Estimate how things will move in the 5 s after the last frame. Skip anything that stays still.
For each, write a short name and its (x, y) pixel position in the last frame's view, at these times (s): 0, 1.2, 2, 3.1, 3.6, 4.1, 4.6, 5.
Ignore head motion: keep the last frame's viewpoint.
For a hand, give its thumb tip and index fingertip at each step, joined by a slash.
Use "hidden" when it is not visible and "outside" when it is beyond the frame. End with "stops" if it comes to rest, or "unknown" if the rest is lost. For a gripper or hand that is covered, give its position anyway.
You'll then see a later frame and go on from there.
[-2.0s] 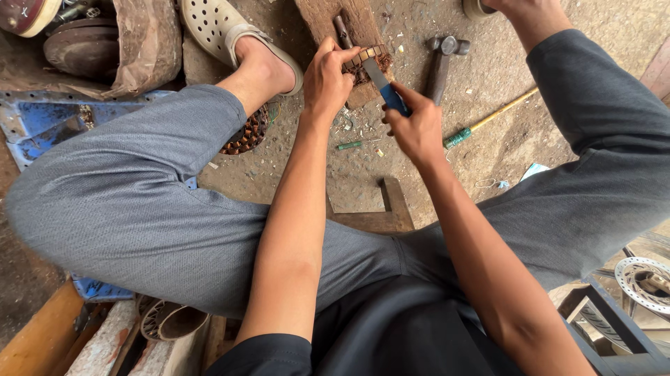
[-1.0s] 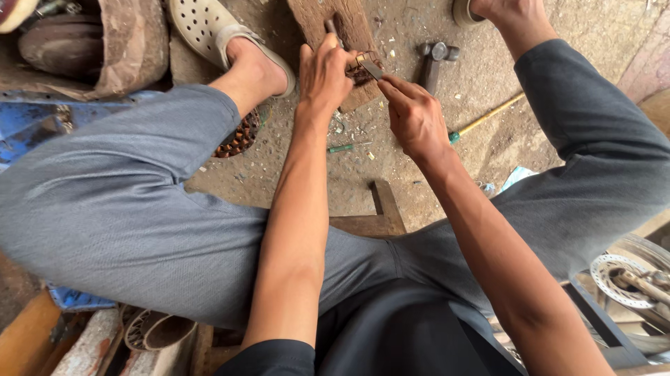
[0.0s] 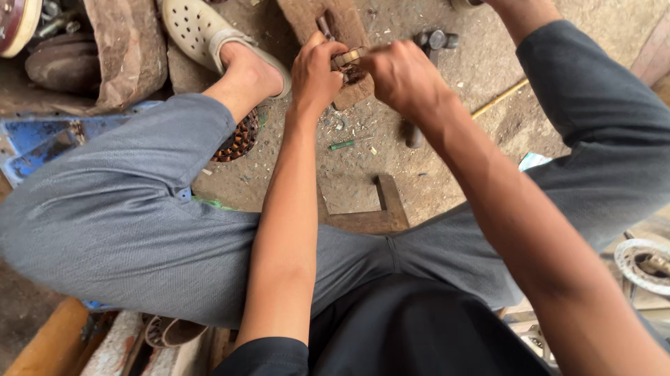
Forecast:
blue-handled chisel: (366, 52) (336, 94) hidden hidden (362, 80) (355, 84) (354, 68) (349, 61)
ball-peen hammer: (430, 63) (423, 80) (416, 104) (423, 105) (444, 104) (466, 103) (478, 127) (475, 121)
copper-wound fan stator with shaft: (351, 64) (366, 65) hidden hidden hidden hidden (364, 81) (364, 81)
left hand: (333, 72)/(343, 50) (323, 98)/(351, 70) (345, 86)/(350, 66) (353, 92)/(360, 73) (358, 84)/(360, 70) (349, 93)/(363, 74) (368, 77)/(350, 76) (359, 71)/(337, 72)
right hand: (384, 58)/(365, 63) (401, 105)/(417, 116) (440, 159)/(457, 147) (446, 157)/(465, 143) (442, 155)/(457, 150) (455, 158)/(467, 158) (464, 161)/(458, 172) (460, 154)/(454, 165)

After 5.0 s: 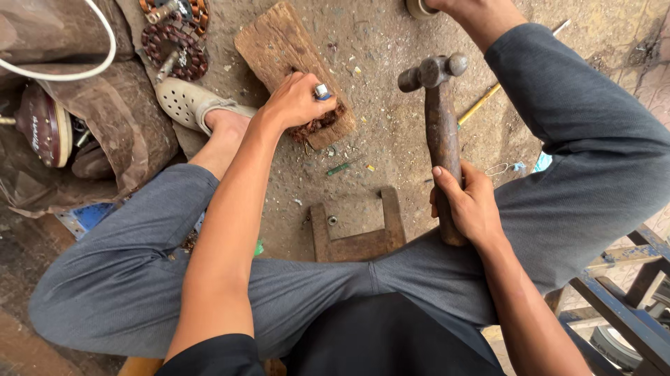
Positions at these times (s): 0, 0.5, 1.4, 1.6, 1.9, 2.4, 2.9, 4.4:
blue-handled chisel: (321, 93) (321, 79) (312, 95) (305, 98) (313, 110) (320, 108) (329, 117) (273, 115)
ball-peen hammer: (442, 136) (435, 131) (434, 136) (434, 136) (434, 134) (409, 141) (400, 160) (370, 80)
left hand: (332, 101)/(315, 105) (340, 87)/(320, 93) (333, 103)/(314, 106) (328, 106)/(311, 101) (327, 117)/(319, 106) (323, 117)/(315, 108) (326, 121)/(337, 99) (276, 100)/(280, 92)
right hand: (436, 170)/(437, 179) (431, 163)/(434, 175) (431, 164)/(432, 177) (430, 163)/(431, 175) (431, 163)/(433, 177) (418, 188)/(433, 167) (402, 198)/(418, 171) (352, 125)/(338, 95)

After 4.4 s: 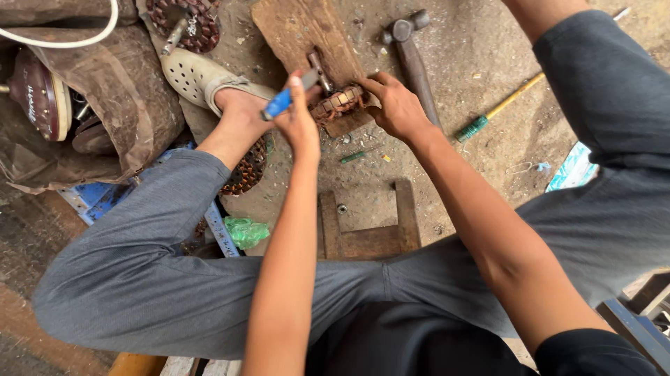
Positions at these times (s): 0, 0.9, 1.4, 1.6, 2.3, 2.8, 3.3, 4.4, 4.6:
blue-handled chisel: (289, 95) (302, 95) (325, 99) (330, 98) (336, 110) (344, 127) (347, 133) (363, 92) (361, 89)
ball-peen hammer: (415, 68) (415, 68) (415, 68) (415, 68) (415, 68) (415, 68) (415, 68) (383, 196) (396, 253)
left hand: (293, 79)/(298, 70) (305, 79)/(312, 74) (343, 93)/(339, 89) (345, 92)/(340, 88) (343, 100)/(338, 79) (353, 107)/(342, 79) (354, 107)/(346, 83) (348, 101)/(355, 56) (366, 73)/(361, 44)
right hand: (373, 111)/(361, 77) (369, 99)/(364, 81) (369, 96)/(367, 70) (384, 100)/(391, 73) (370, 89)/(371, 77) (325, 143)/(334, 123) (410, 85)/(445, 76) (423, 220)/(445, 214) (416, 244)/(428, 224)

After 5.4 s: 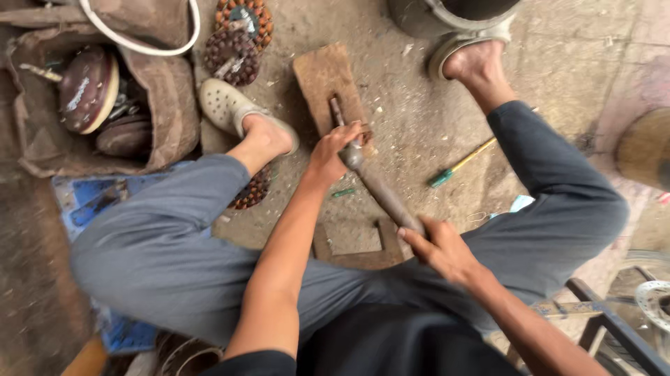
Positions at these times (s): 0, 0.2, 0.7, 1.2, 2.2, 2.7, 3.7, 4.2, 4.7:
blue-handled chisel: (344, 130) (339, 126) (331, 120) (322, 126) (344, 147) (342, 147) (339, 146) (325, 122) (313, 115)
ball-peen hammer: (384, 194) (385, 191) (502, 223) (527, 220) (397, 209) (384, 196) (416, 175) (430, 165) (422, 162)
left hand: (355, 147)/(358, 120) (356, 140)/(358, 123) (345, 115)/(341, 117) (333, 129)/(332, 121) (338, 146)/(344, 145) (337, 147)/(344, 144) (340, 146)/(352, 135) (338, 127)/(335, 127) (326, 120)/(328, 116)
right hand: (404, 239)/(409, 240) (403, 236)/(414, 236) (498, 256)/(483, 262) (532, 240)/(501, 252) (405, 245)/(417, 237) (394, 234)/(404, 237) (419, 208)/(423, 216) (427, 178)/(432, 196) (422, 179)/(430, 196)

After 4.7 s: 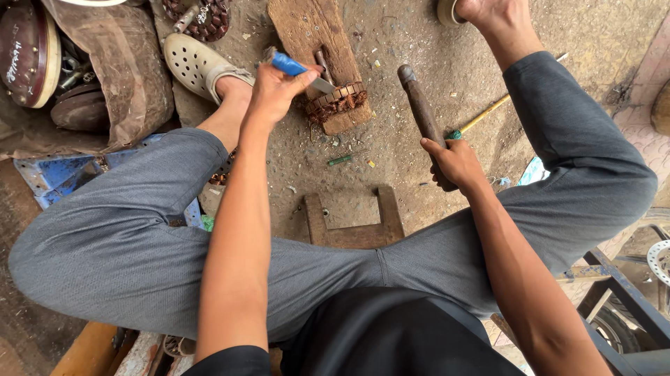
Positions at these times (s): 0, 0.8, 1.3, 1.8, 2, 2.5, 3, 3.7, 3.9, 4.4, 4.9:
blue-handled chisel: (299, 71) (317, 83) (323, 88) (328, 91) (333, 100) (342, 79) (433, 127) (398, 118) (381, 116) (377, 107) (382, 114)
ball-peen hammer: (426, 123) (425, 122) (422, 124) (423, 125) (422, 126) (422, 128) (418, 98) (399, 89) stops
left hand: (315, 77)/(317, 72) (332, 87)/(330, 84) (337, 91)/(334, 90) (341, 94)/(339, 88) (345, 96)/(342, 93) (349, 81)/(350, 87) (419, 117)/(421, 118) (327, 116)/(327, 94) (316, 96)/(313, 89) (342, 102)/(338, 94) (347, 98)/(342, 92)
right hand: (426, 142)/(435, 160) (426, 144)/(435, 163) (424, 144)/(434, 164) (424, 145)/(434, 164) (423, 146)/(434, 164) (424, 149)/(435, 166) (423, 127)/(437, 144) (409, 122)/(404, 114) (391, 117)/(388, 109) (390, 104)/(384, 101) (390, 119)/(385, 112)

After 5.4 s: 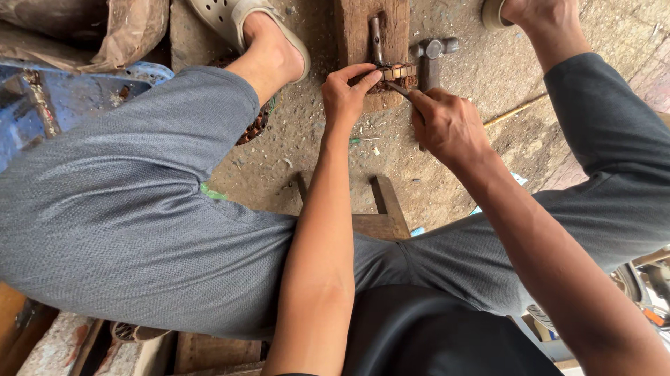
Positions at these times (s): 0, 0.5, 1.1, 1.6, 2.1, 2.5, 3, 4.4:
blue-handled chisel: (404, 93) (402, 92) (400, 91) (392, 113) (374, 112) (374, 103) hidden (370, 105)
copper-wound fan stator with shaft: (390, 75) (386, 79) (393, 72) (383, 72) (378, 74) (380, 74) (379, 69) (379, 85)
left hand: (378, 73)/(371, 67) (381, 73)/(376, 67) (381, 68)/(375, 64) (371, 60)/(368, 53) (360, 62)/(358, 57) (360, 62)/(358, 57) (359, 70)/(360, 48) (355, 103)/(378, 74)
right hand: (418, 101)/(410, 95) (404, 78)/(406, 98) (415, 88)/(406, 90) (403, 124)/(393, 115) (379, 112)/(366, 107) (380, 108)/(371, 102) (383, 78)/(371, 91) (422, 99)/(431, 113)

